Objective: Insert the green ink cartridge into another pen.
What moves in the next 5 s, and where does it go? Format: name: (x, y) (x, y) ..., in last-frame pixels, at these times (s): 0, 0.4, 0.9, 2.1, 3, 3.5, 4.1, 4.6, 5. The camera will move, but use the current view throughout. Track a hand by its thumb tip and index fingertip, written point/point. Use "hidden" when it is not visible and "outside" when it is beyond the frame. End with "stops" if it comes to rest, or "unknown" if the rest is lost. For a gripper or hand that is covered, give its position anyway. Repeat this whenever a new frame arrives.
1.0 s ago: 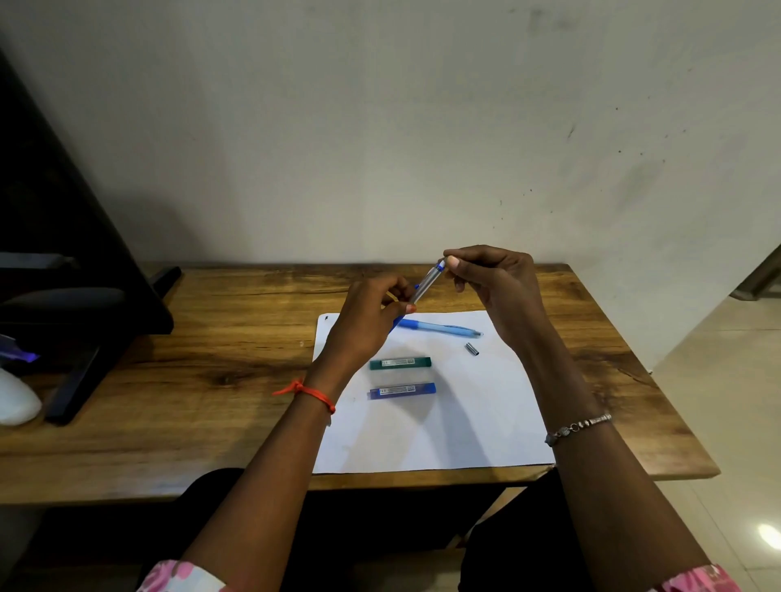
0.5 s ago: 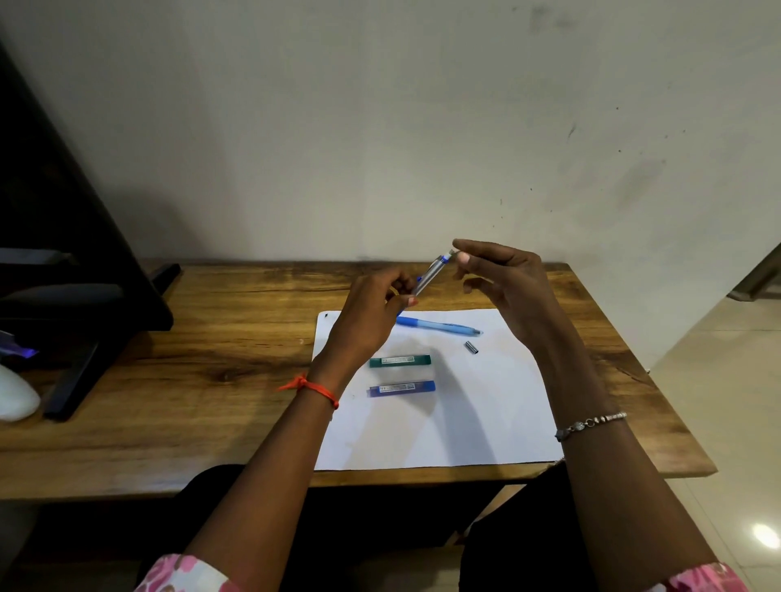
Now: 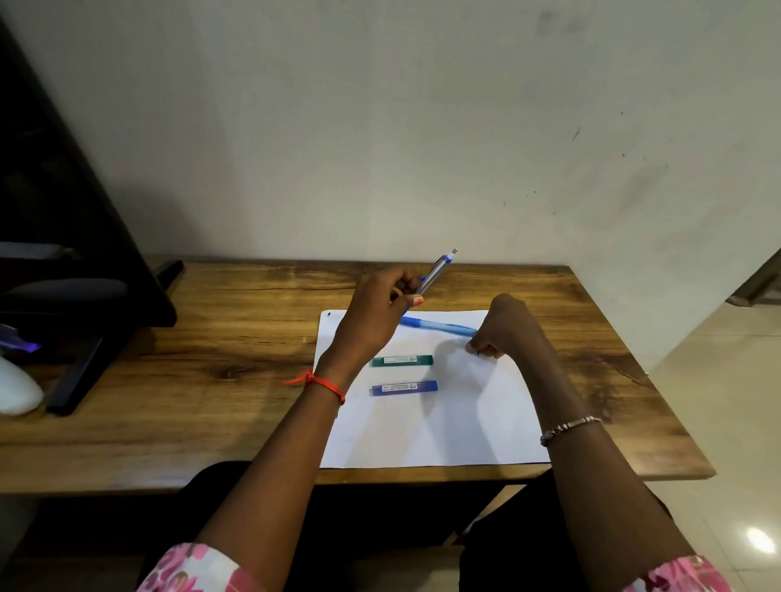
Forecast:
blue and silver mechanical pencil: (419, 292) (423, 292) (425, 292) (431, 288) (515, 203) (510, 215) stops
small silver pencil cap: (471, 348) (473, 254) (461, 250) (463, 236) (569, 141) (563, 157) (567, 158) (568, 161) (565, 153)
left hand: (419, 294)/(419, 288) (422, 297)/(419, 289) (421, 296)/(420, 291) (434, 286)/(435, 280) (433, 285)/(448, 288) (435, 284)/(452, 287) (436, 288)/(450, 290) (431, 281)/(455, 285) (435, 290)/(456, 293)
right hand: (467, 352)/(484, 333) (479, 253)/(476, 241) (465, 249)/(467, 231) (446, 251)/(440, 241) (564, 137)/(531, 189) (560, 153)/(520, 189) (562, 154)/(519, 187) (563, 157)/(519, 184) (560, 151)/(513, 183)

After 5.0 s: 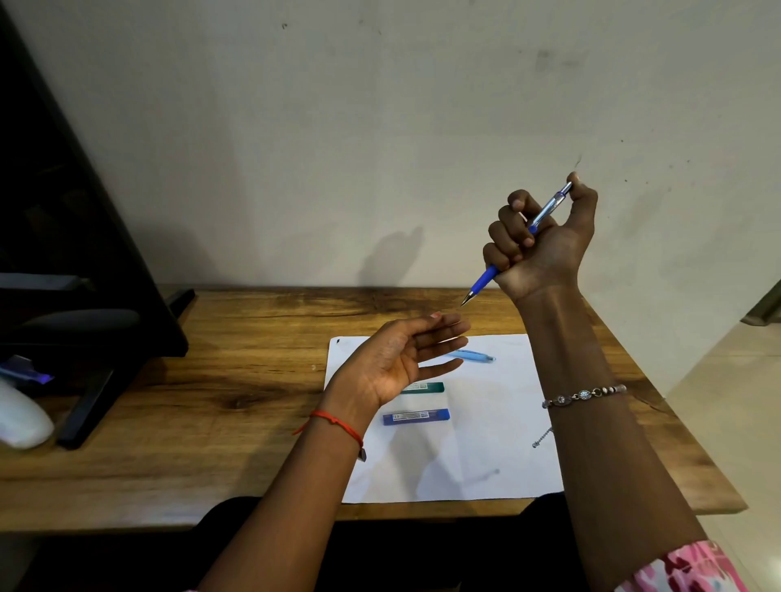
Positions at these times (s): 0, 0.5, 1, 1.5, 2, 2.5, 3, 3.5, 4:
blue and silver mechanical pencil: (517, 243) (516, 240) (517, 241) (514, 247) (449, 276) (448, 329) (437, 356) (437, 360) (435, 362)
small silver pencil cap: (569, 186) (562, 178) (567, 183) (564, 193) (501, 255) hidden hidden hidden (483, 372)
left hand: (443, 317)/(464, 320) (448, 323)/(465, 325) (445, 319)/(468, 322) (448, 310)/(466, 315) (388, 303)/(393, 305) (381, 314)/(390, 326) (358, 307)/(352, 315) stops
right hand: (562, 181)/(518, 214) (559, 169)/(510, 210) (563, 176)/(512, 211) (563, 185)/(511, 218) (499, 244)/(479, 255) (466, 344)/(463, 329) (458, 371)/(456, 351) (458, 376)/(457, 355) (455, 369)/(454, 352)

